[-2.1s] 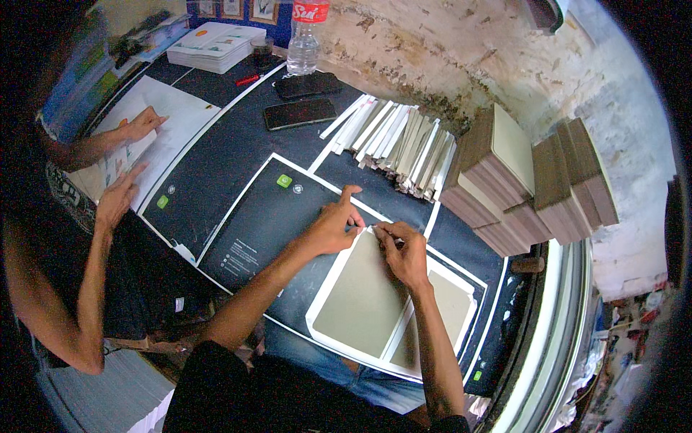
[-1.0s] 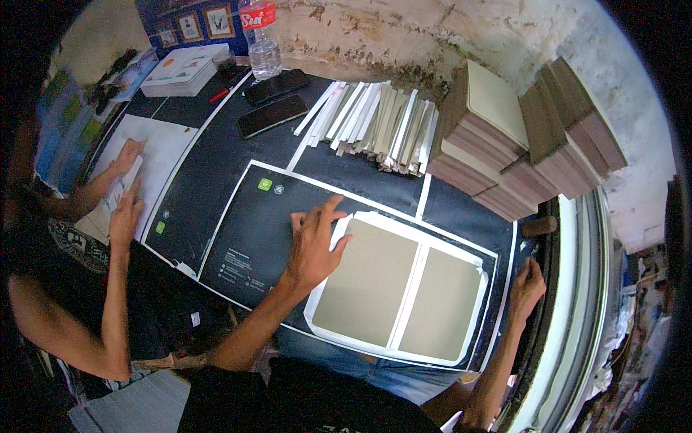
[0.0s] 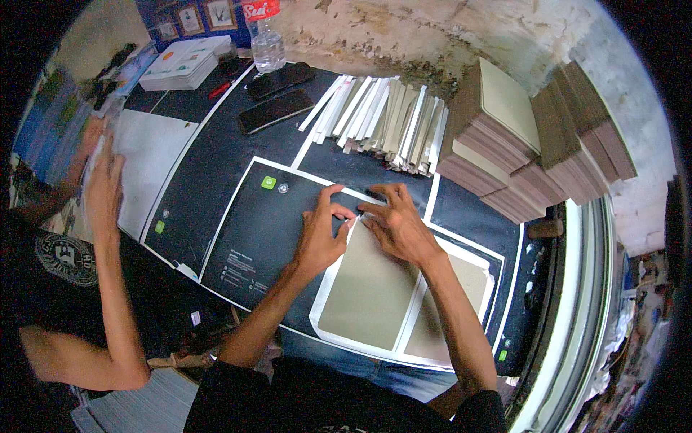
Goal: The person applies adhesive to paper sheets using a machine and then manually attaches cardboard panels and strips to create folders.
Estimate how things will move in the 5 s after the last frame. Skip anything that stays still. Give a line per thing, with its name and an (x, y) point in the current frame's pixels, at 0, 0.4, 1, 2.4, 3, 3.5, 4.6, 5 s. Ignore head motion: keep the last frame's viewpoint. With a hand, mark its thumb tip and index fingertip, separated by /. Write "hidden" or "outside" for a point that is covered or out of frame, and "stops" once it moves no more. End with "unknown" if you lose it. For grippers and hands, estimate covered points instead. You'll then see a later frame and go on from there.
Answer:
white folder cover with two cardboard panels: (402, 297) (401, 297) (402, 296) (402, 293) (402, 292) (405, 294) (404, 294) (419, 300)
left hand: (349, 224)/(341, 188) (350, 221)/(339, 187) (349, 223)/(340, 193) (352, 230)/(342, 191) (359, 251)/(357, 210) (359, 251)/(338, 182) (364, 248)/(352, 200) (386, 267)/(403, 238)
right hand: (375, 222)/(364, 205) (372, 223)/(361, 211) (372, 232)/(363, 217) (376, 245)/(367, 224) (379, 255)/(381, 224) (370, 250)/(378, 199) (382, 238)/(396, 204) (400, 267)/(417, 234)

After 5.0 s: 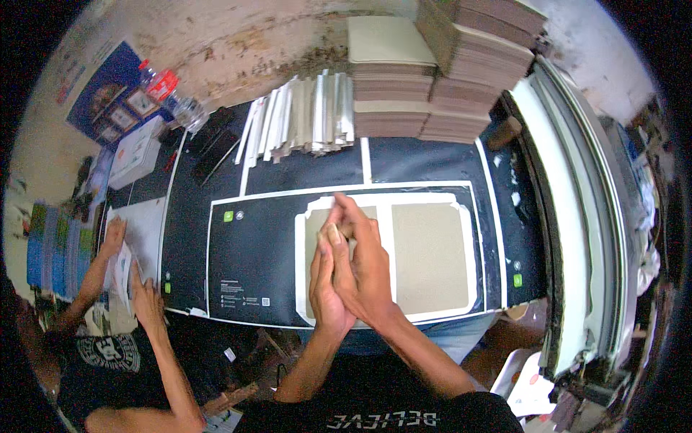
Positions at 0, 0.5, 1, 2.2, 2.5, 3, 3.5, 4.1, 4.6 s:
white folder cover with two cardboard panels: (387, 260) (387, 260) (387, 260) (386, 271) (392, 279) (393, 289) (388, 284) (382, 281) (369, 285)
left hand: (319, 241)/(336, 210) (296, 262)/(313, 219) (265, 269)/(262, 226) (317, 256)/(307, 226) (325, 283)/(317, 246) (330, 296)/(320, 259) (324, 290)/(313, 255) (324, 285)/(301, 245) (314, 280)/(298, 242)
right hand: (336, 236)/(341, 201) (304, 279)/(315, 273) (309, 335)/(298, 315) (359, 248)/(361, 179) (339, 270)/(326, 175) (340, 285)/(313, 191) (338, 282)/(314, 231) (343, 277)/(330, 227) (324, 279)/(281, 202)

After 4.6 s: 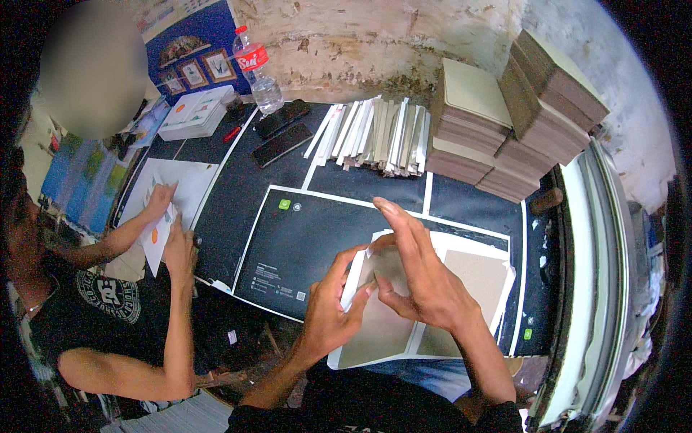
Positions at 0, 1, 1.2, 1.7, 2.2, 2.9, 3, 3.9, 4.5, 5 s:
white folder cover with two cardboard panels: (422, 301) (373, 294) (321, 267) (273, 246) stops
left hand: (367, 285)/(364, 247) (331, 243)/(318, 221) (275, 225)/(260, 205) (246, 191)/(235, 169) (499, 229)/(491, 212) (470, 185)/(466, 189) (466, 184)/(463, 186) (455, 188)/(447, 198) (472, 200)/(473, 197) (471, 201)/(469, 198)
right hand: (382, 286)/(378, 205) (425, 238)/(441, 204) (475, 236)/(496, 215) (505, 246)/(496, 248) (492, 250)/(508, 233) (472, 212)/(478, 187) (462, 216)/(475, 186) (450, 218)/(461, 191) (478, 212)/(481, 204) (480, 208)/(477, 204)

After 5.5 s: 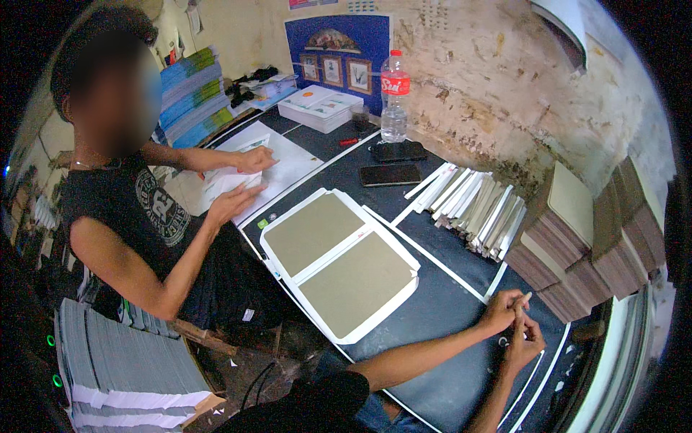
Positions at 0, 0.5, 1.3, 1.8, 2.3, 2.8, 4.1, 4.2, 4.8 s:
left hand: (529, 298)/(522, 310) (526, 294)/(513, 310) (528, 307)/(525, 302) (523, 300)/(516, 306) (515, 303)/(513, 281) (509, 281)/(524, 305) (516, 284)/(528, 305) (519, 287)/(531, 306) (512, 287)/(522, 304)
right hand: (522, 312)/(518, 316) (518, 318)/(523, 315) (532, 315)/(541, 308) (525, 321)/(536, 311) (514, 311)/(504, 299) (500, 302)/(492, 307) (576, 411)/(563, 406) (560, 426)/(558, 419) (565, 374)/(565, 391)

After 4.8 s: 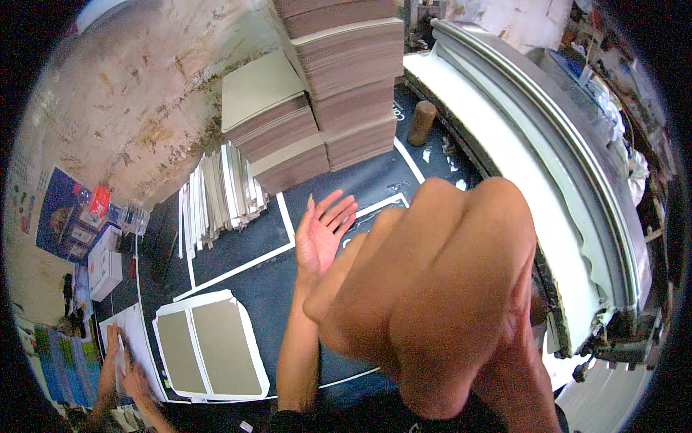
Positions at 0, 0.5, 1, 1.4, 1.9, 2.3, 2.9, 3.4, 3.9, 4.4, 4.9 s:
left hand: (306, 200)/(339, 192) (309, 197)/(341, 191) (272, 208)/(295, 219) (250, 218)/(279, 235) (318, 199)/(312, 201) (349, 204)/(329, 197) (331, 201)/(338, 215) (337, 198)/(332, 204) (326, 198)/(336, 217) (331, 206)/(323, 209) (331, 207)/(327, 196)
right hand: (382, 262)/(385, 304) (346, 268)/(368, 305) (320, 307)/(365, 295) (278, 264)/(330, 226) (494, 391)/outside outside outside outside outside (415, 412)/(394, 409) (540, 354)/(563, 345)

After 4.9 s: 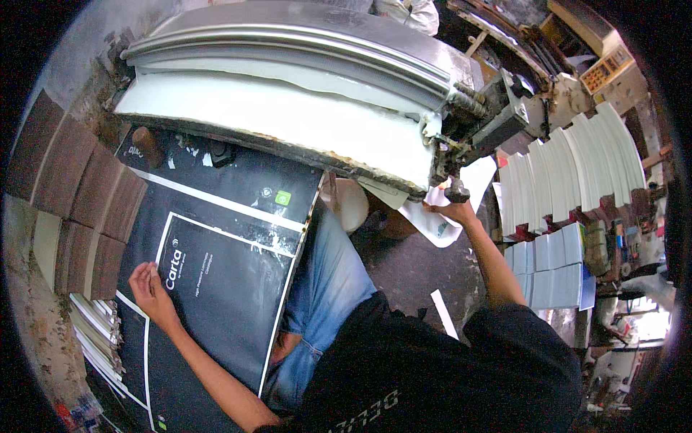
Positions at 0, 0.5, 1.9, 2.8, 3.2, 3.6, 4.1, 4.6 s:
white printed sheet with orange logo: (449, 208) (452, 207) (305, 38) (319, 23) (318, 19) (315, 13) (296, 33) (208, 83)
left hand: (151, 268)/(144, 263) (154, 266)/(149, 264) (228, 32)/(237, 44) (256, 85)/(235, 53) (280, 86)/(255, 52) (282, 71)/(278, 47) (257, 82)/(254, 57) (108, 165)/(46, 179)
right hand: (429, 204)/(444, 179) (435, 212)/(446, 196) (297, 10)/(288, 14) (299, 38)/(307, 12) unknown

